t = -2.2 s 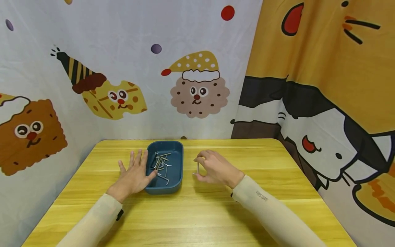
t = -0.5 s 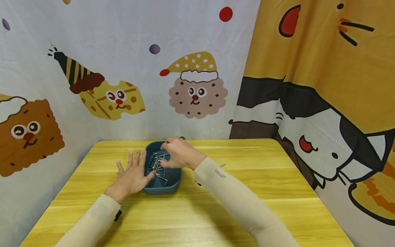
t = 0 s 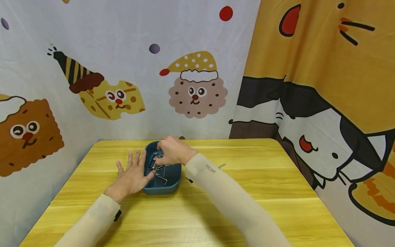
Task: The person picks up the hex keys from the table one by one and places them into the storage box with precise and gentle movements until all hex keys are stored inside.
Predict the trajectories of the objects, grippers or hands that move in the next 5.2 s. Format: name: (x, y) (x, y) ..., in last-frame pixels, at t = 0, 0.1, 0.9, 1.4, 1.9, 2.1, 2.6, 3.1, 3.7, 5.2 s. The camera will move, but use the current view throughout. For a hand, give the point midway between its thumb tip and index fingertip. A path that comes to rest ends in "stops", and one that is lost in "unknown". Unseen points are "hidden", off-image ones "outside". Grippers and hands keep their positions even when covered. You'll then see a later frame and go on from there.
small silver L-shaped hex key: (168, 161) (168, 162) (173, 169) stops
right hand: (157, 156) (157, 158) (155, 160) (157, 157) (161, 158) (166, 160) (183, 164) (199, 168) (215, 169) (222, 171)

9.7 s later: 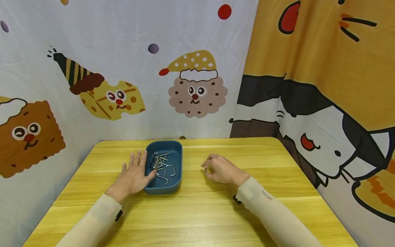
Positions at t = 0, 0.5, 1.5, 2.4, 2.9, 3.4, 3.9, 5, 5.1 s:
small silver L-shaped hex key: (204, 169) (200, 169) (188, 164) (175, 157) (168, 155) (162, 154) (159, 154) stops
right hand: (205, 171) (200, 169) (187, 165) (173, 160) (166, 158) (160, 156) (158, 156) (156, 154) (156, 153)

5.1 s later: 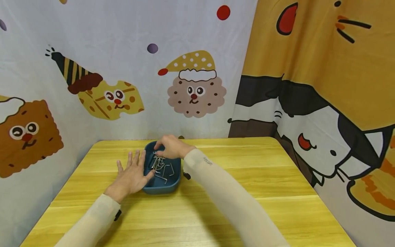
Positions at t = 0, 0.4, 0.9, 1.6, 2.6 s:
right hand: (155, 153) (160, 152) (171, 155) (193, 162) (212, 165)

